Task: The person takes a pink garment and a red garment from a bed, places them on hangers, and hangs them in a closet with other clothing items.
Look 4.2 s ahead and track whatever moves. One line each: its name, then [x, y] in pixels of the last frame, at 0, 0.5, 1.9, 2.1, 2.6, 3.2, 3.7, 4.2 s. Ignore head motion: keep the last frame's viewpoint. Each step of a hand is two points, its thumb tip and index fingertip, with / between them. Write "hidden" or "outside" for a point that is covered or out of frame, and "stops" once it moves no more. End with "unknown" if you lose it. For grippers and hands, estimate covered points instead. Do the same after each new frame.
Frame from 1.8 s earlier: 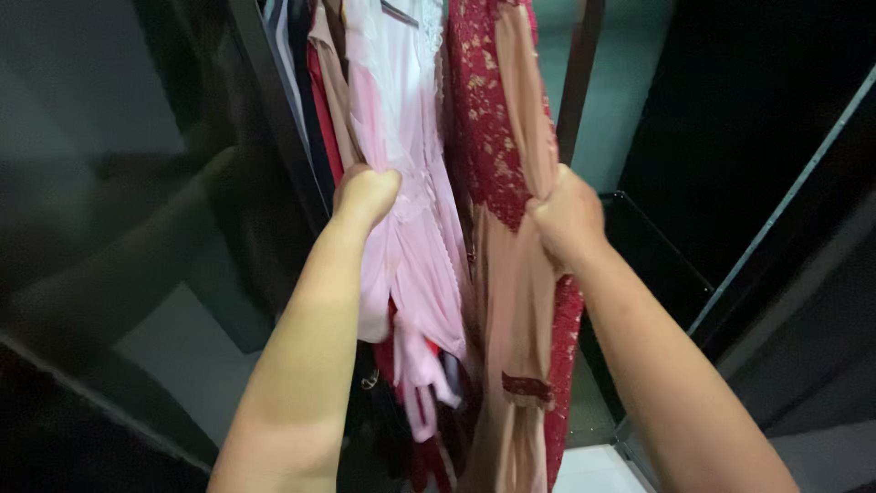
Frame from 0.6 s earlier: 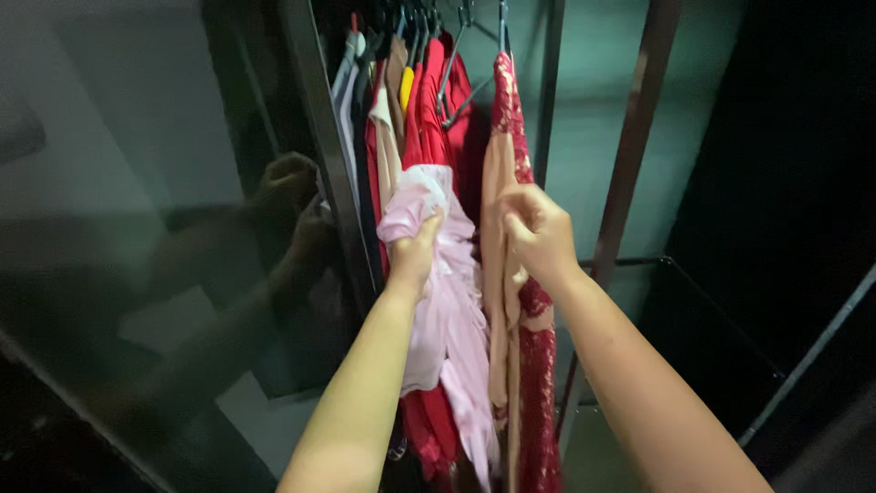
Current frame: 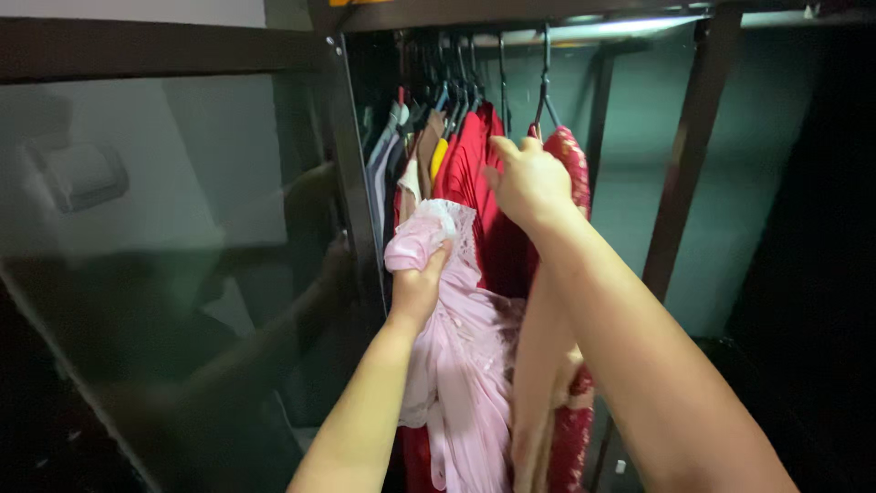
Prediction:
light pink robe with white lace: [458, 336] [453, 327] outside outside outside outside outside outside
black plastic hanger: [504, 116] hidden outside hidden hidden outside outside outside
gold and maroon lace dress: [558, 349] [577, 309] outside stops
left hand: [448, 247]/[444, 228] [436, 239]/[434, 224] [521, 445]/[506, 404] outside/[557, 434] outside outside/[618, 489] outside outside
right hand: [483, 171]/[489, 137] [524, 150]/[538, 153] outside outside outside outside outside outside

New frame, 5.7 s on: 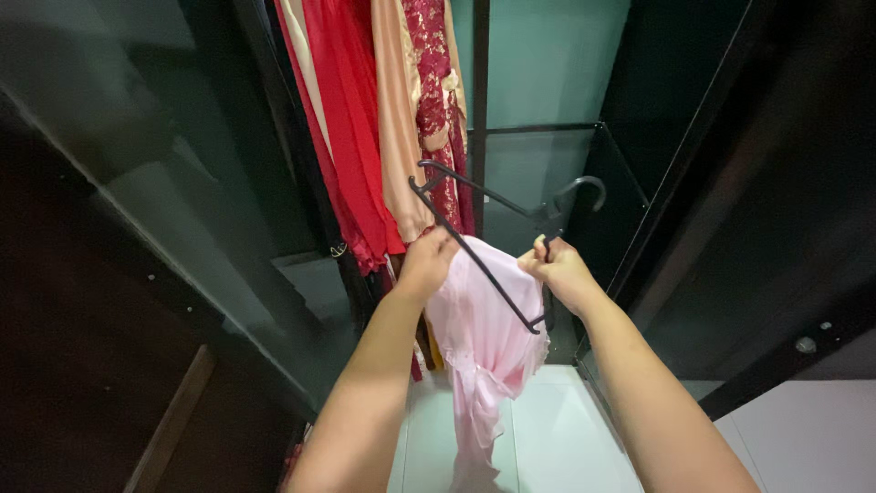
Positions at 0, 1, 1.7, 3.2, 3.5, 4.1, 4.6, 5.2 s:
light pink robe with white lace: [486, 329] [446, 323] [457, 328] [460, 327] [453, 316] [460, 356] [463, 336] [481, 325]
black plastic hanger: [504, 240] [550, 252] [550, 248] [519, 210] [480, 210] [455, 273] [453, 238] [466, 221]
left hand: [457, 242]/[458, 244] [453, 213]/[455, 210] [462, 209]/[464, 207] [474, 210]/[469, 202] [437, 211]/[432, 201] [407, 268]/[406, 259] [410, 246]/[406, 236] [414, 225]/[410, 214]
right hand: [521, 264]/[540, 260] [589, 237]/[586, 265] [576, 229]/[579, 254] [483, 306]/[495, 300] [508, 294]/[506, 299] [563, 252]/[553, 258] [512, 276]/[507, 268] [590, 216]/[581, 208]

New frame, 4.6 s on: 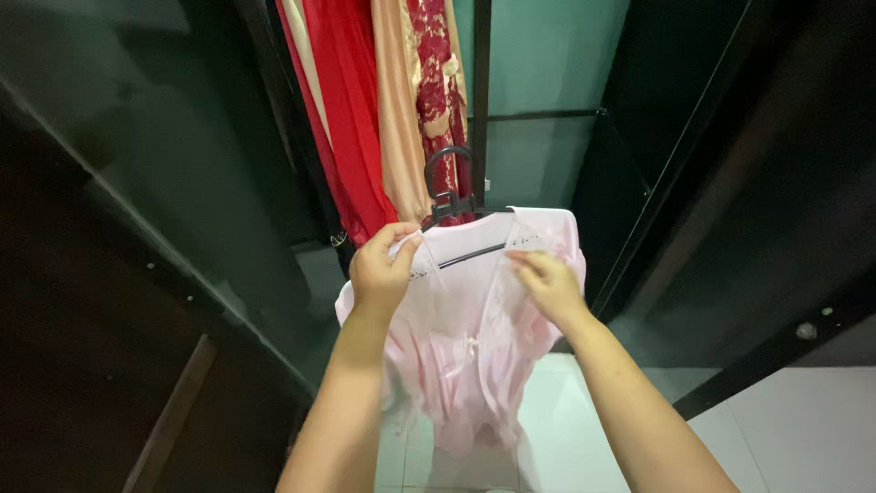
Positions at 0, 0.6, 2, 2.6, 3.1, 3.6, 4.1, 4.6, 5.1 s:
light pink robe with white lace: [468, 329] [486, 317] [499, 304] [482, 295] [490, 285] [527, 291] [554, 254] [494, 141] outside
black plastic hanger: [458, 230] [471, 213] [500, 152] [489, 143] [508, 145] [548, 121] [533, 73] outside outside
gold and maroon lace dress: [424, 116] [424, 116] [424, 116] [424, 116] [424, 116] [424, 116] [424, 116] [392, 76] outside
left hand: [416, 238]/[412, 228] [420, 217]/[416, 205] [422, 154]/[409, 154] [415, 157]/[411, 147] [454, 159]/[453, 175] [548, 160]/[548, 158] [511, 111]/[498, 110] outside outside
right hand: [518, 269]/[512, 261] [597, 208]/[588, 200] [584, 193]/[605, 158] [632, 169]/[617, 159] [594, 182]/[587, 168] [542, 201]/[550, 204] [573, 144]/[575, 144] outside outside

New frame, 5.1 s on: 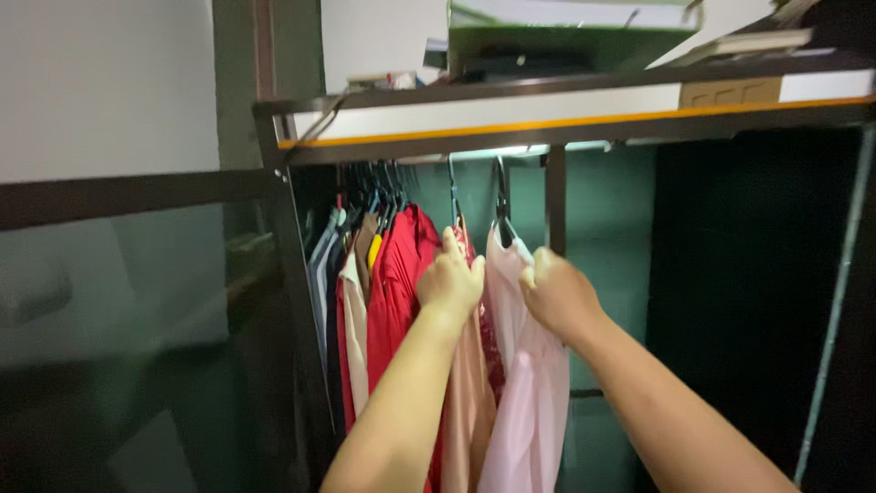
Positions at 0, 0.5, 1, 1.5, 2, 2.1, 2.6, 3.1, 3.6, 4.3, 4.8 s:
light pink robe with white lace: [527, 377] [521, 376] [490, 370] [504, 393] [516, 426] [522, 429] [492, 409] [476, 394] [499, 396] [488, 375] [461, 358]
black plastic hanger: [504, 226] [475, 212] [459, 224] hidden hidden hidden hidden hidden [466, 237] [466, 222] [432, 213]
gold and maroon lace dress: [465, 363] [441, 365] [432, 407] [464, 427] [464, 445] [465, 447] [435, 408] [431, 404] [452, 422] [446, 399] [431, 390]
left hand: [482, 259]/[445, 227] [434, 233]/[406, 257] [415, 315]/[402, 263] [493, 483]/[473, 488] [483, 472]/[479, 479] [485, 468]/[481, 476] [462, 462]/[460, 456] [464, 459]/[461, 456] [474, 413]/[452, 396] [468, 263]/[438, 222] [434, 255]/[425, 236]
right hand: [527, 267]/[538, 273] [486, 242]/[494, 245] [472, 281]/[487, 267] outside/[512, 479] outside outside [469, 444]/[471, 436] [478, 465]/[478, 451] [496, 429]/[516, 400] [482, 233]/[487, 224] [436, 209]/[425, 197]

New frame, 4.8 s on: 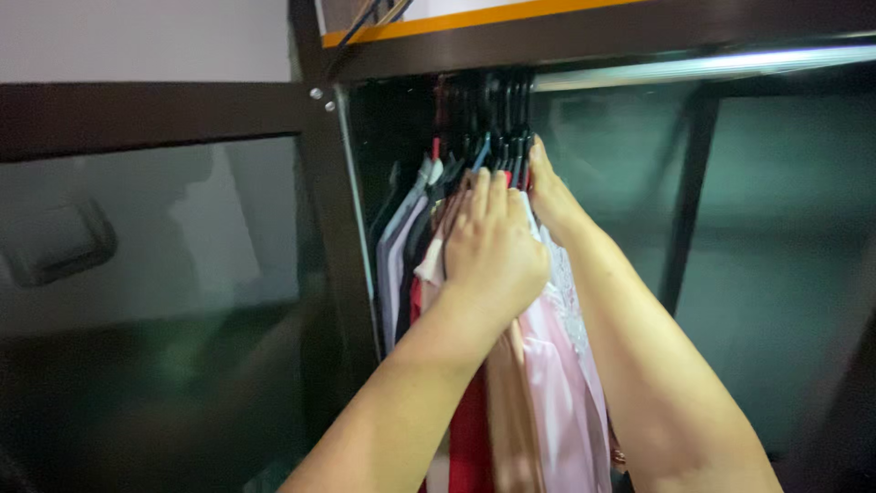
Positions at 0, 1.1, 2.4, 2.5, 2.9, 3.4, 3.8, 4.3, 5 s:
light pink robe with white lace: [558, 377] [596, 407] [596, 407] [596, 407] [596, 407] hidden hidden hidden hidden
black plastic hanger: [527, 151] [551, 176] [551, 176] hidden hidden hidden hidden hidden hidden
gold and maroon lace dress: [509, 404] [545, 486] [545, 486] [545, 486] [545, 486] [545, 486] hidden hidden hidden
left hand: [528, 232]/[513, 196] [546, 339]/[496, 224] unknown
right hand: [535, 143]/[518, 123] [624, 324]/[695, 210] unknown

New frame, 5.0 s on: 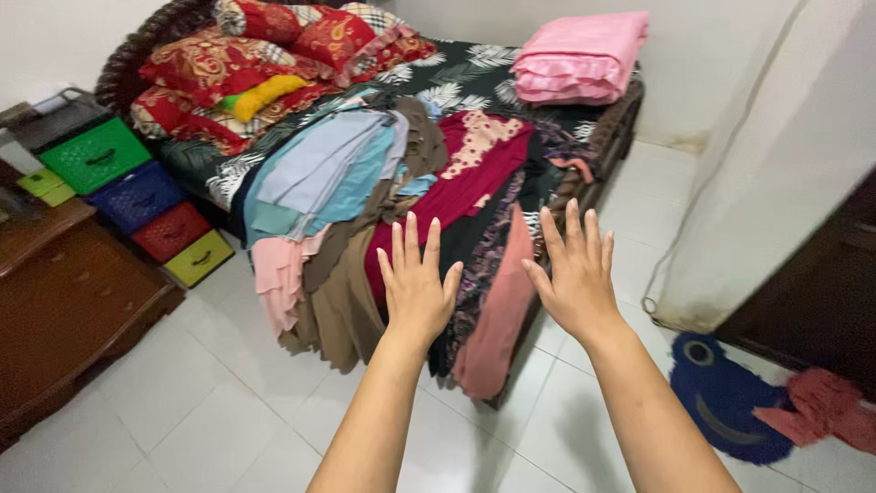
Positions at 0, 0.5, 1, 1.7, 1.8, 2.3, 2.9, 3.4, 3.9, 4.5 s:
magenta dress with cream embroidery: [458, 185] [458, 185] [458, 185] [458, 185] [458, 185] [458, 185] [458, 185] [458, 185] [458, 185] [438, 185]
left hand: [460, 264]/[433, 216] [389, 218]/[363, 181] [372, 147]/[356, 112] [372, 125]/[366, 95] [376, 125]/[371, 97] [399, 163]/[398, 143] [418, 165]/[418, 148] [425, 181]/[425, 167] [422, 191]/[420, 191] [423, 189]/[422, 186]
right hand: [524, 265]/[545, 211] [439, 200]/[450, 154] [409, 138]/[417, 98] [407, 124]/[420, 94] [411, 130]/[425, 103] [428, 175]/[443, 155] [447, 168]/[461, 151] [447, 182]/[460, 167] [440, 202]/[452, 186] [433, 195]/[446, 180]

